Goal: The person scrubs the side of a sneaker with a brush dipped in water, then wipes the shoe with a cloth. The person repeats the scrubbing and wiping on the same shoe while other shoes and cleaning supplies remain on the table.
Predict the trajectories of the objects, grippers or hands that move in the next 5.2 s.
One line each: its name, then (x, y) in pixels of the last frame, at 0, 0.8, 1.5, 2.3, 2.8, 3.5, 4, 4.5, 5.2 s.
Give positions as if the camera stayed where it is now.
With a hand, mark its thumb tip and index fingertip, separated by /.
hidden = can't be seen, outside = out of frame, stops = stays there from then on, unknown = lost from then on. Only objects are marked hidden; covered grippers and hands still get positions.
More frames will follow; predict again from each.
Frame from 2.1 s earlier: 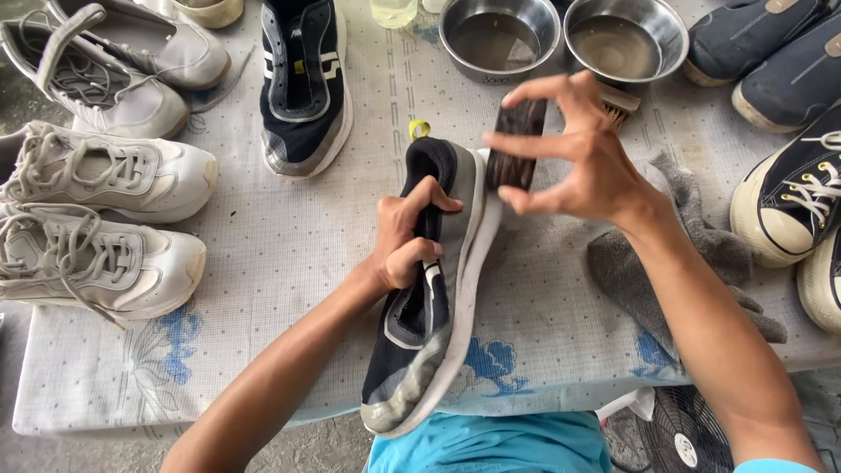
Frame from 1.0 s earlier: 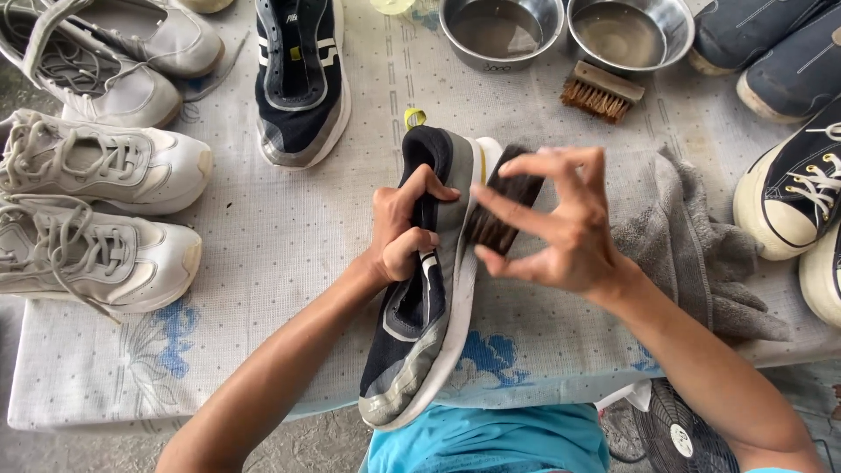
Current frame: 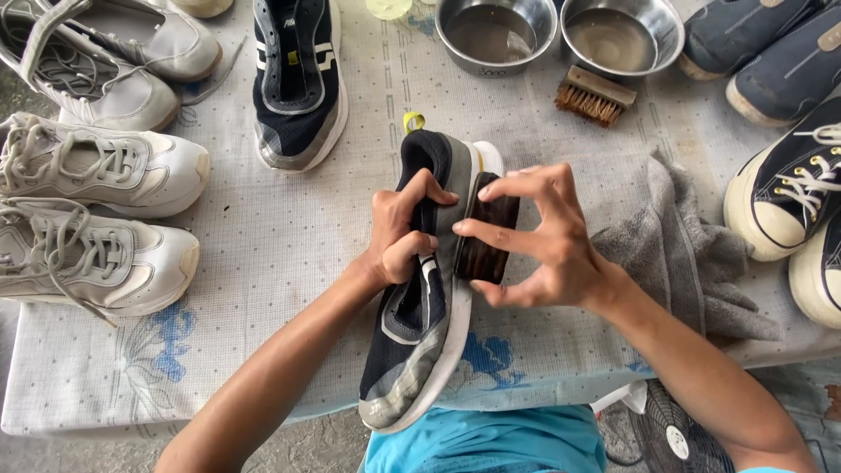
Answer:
dark wooden brush with white bristles: (488, 230) (483, 249) (497, 223) (500, 213) (491, 240) (503, 215) (508, 192) (519, 169) (515, 171)
right hand: (477, 294)/(465, 231) (471, 306)/(459, 246) (472, 283)/(473, 220) (478, 269)/(481, 209) (490, 309)/(473, 246) (482, 276)/(481, 224) (483, 252)/(478, 195) (481, 221)/(488, 169) (483, 223)/(490, 169)

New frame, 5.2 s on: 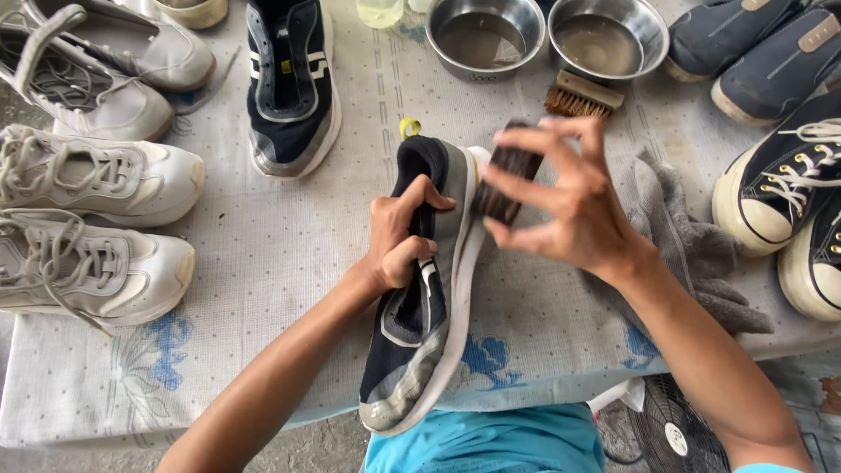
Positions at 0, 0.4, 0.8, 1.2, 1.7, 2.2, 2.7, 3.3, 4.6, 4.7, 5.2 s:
dark wooden brush with white bristles: (507, 173) (509, 158) (502, 180) (515, 161) (494, 210) (499, 199) (503, 193) (496, 214) (493, 225) (507, 192) (502, 191)
right hand: (477, 226)/(482, 173) (482, 211)/(485, 156) (482, 236)/(481, 180) (489, 215)/(492, 159) (472, 268)/(467, 214) (478, 263)/(472, 203) (474, 248)/(479, 194) (468, 268)/(470, 212) (479, 284)/(476, 229) (482, 247)/(487, 191) (485, 253)/(486, 193)

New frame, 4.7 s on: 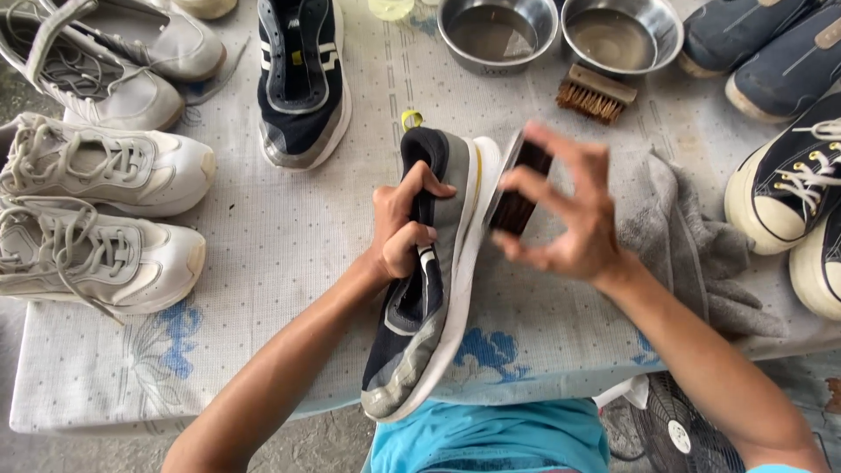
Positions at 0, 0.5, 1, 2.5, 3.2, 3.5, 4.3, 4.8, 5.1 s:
dark wooden brush with white bristles: (518, 184) (512, 183) (513, 153) (509, 188) (499, 217) (506, 203) (491, 233) (489, 255) (493, 250)
right hand: (492, 239)/(497, 182) (495, 245)/(497, 185) (507, 209)/(495, 153) (471, 237)/(477, 180) (472, 273)/(471, 213) (479, 260)/(478, 197) (479, 297)/(468, 233) (477, 311)/(468, 254) (473, 300)/(470, 246)

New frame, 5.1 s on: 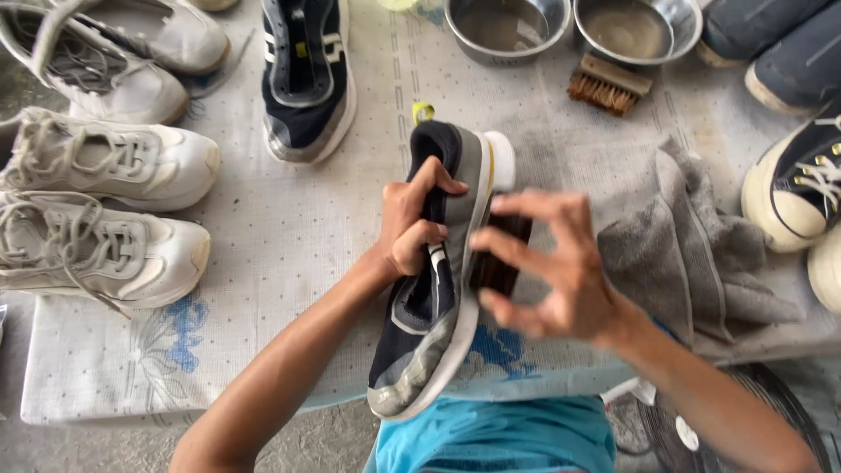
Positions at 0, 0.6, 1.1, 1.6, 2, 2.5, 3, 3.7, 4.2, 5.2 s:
dark wooden brush with white bristles: (499, 247) (504, 231) (503, 238) (496, 250) (505, 216) (507, 217) (517, 188) (528, 170) (504, 238) (516, 203)
right hand: (478, 298)/(476, 242) (478, 285)/(478, 225) (476, 291)/(474, 232) (483, 304)/(471, 247) (474, 272)/(478, 210) (473, 269)/(476, 208) (479, 236)/(494, 181) (489, 217)/(511, 161) (486, 294)/(482, 236) (493, 259)/(506, 201)

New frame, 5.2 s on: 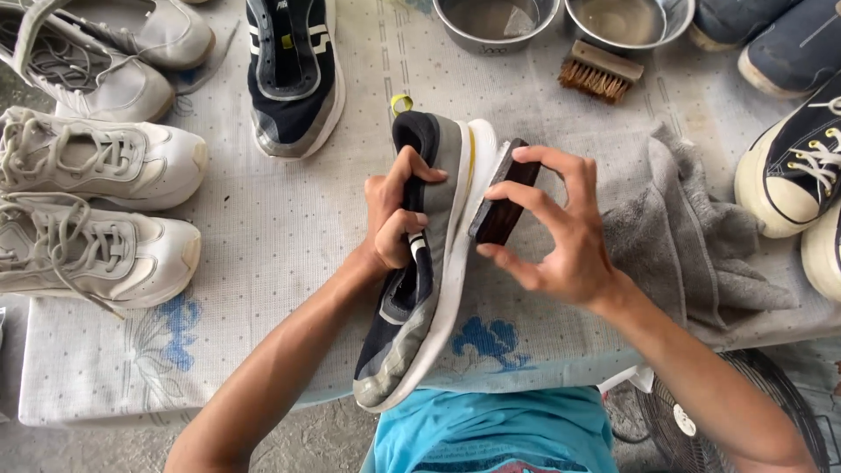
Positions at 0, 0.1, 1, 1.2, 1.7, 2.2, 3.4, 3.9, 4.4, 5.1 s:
dark wooden brush with white bristles: (503, 194) (492, 233) (498, 196) (518, 148) (513, 146) (498, 182) (503, 171) (491, 160) (486, 151) (495, 153)
left hand: (416, 226)/(436, 185) (414, 225)/(434, 185) (419, 226)/(431, 185) (422, 228)/(433, 186) (422, 225)/(434, 173) (421, 224)/(435, 173) (435, 231)/(445, 184) stops
right hand: (481, 251)/(493, 193) (475, 292)/(479, 235) (485, 256)/(488, 202) (491, 200)/(505, 146) (489, 205)/(499, 144) (488, 249)/(486, 190) (490, 237)/(478, 177) (478, 221)/(468, 168) (476, 210)/(465, 160) (487, 209)/(464, 163)

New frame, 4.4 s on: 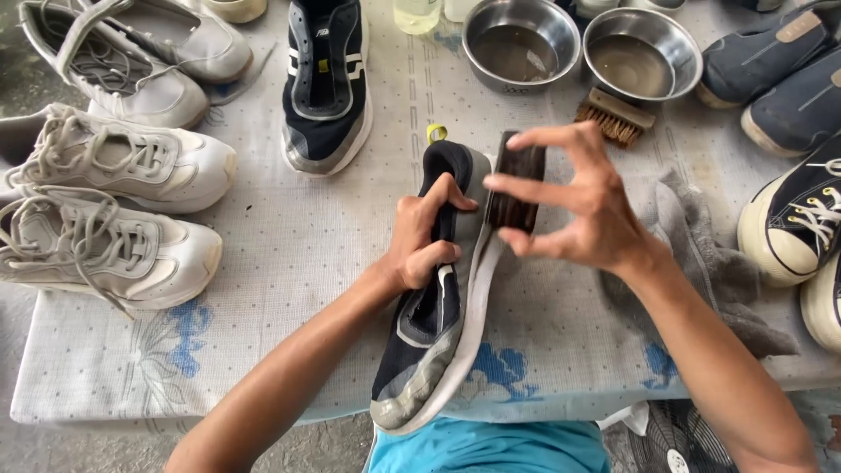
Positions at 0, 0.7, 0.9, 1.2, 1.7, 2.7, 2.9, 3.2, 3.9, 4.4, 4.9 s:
dark wooden brush with white bristles: (515, 184) (524, 186) (533, 178) (527, 188) (535, 162) (535, 154) (527, 166) (526, 173) (525, 204) (573, 156) (572, 145)
right hand: (501, 238)/(494, 190) (511, 238)/(493, 193) (506, 219)/(501, 171) (511, 235)/(495, 190) (507, 207)/(505, 160) (511, 201)/(507, 154) (525, 222)/(505, 176) (516, 225)/(502, 181) (500, 255)/(496, 204) (623, 148)/(566, 116) (592, 156)/(600, 128)

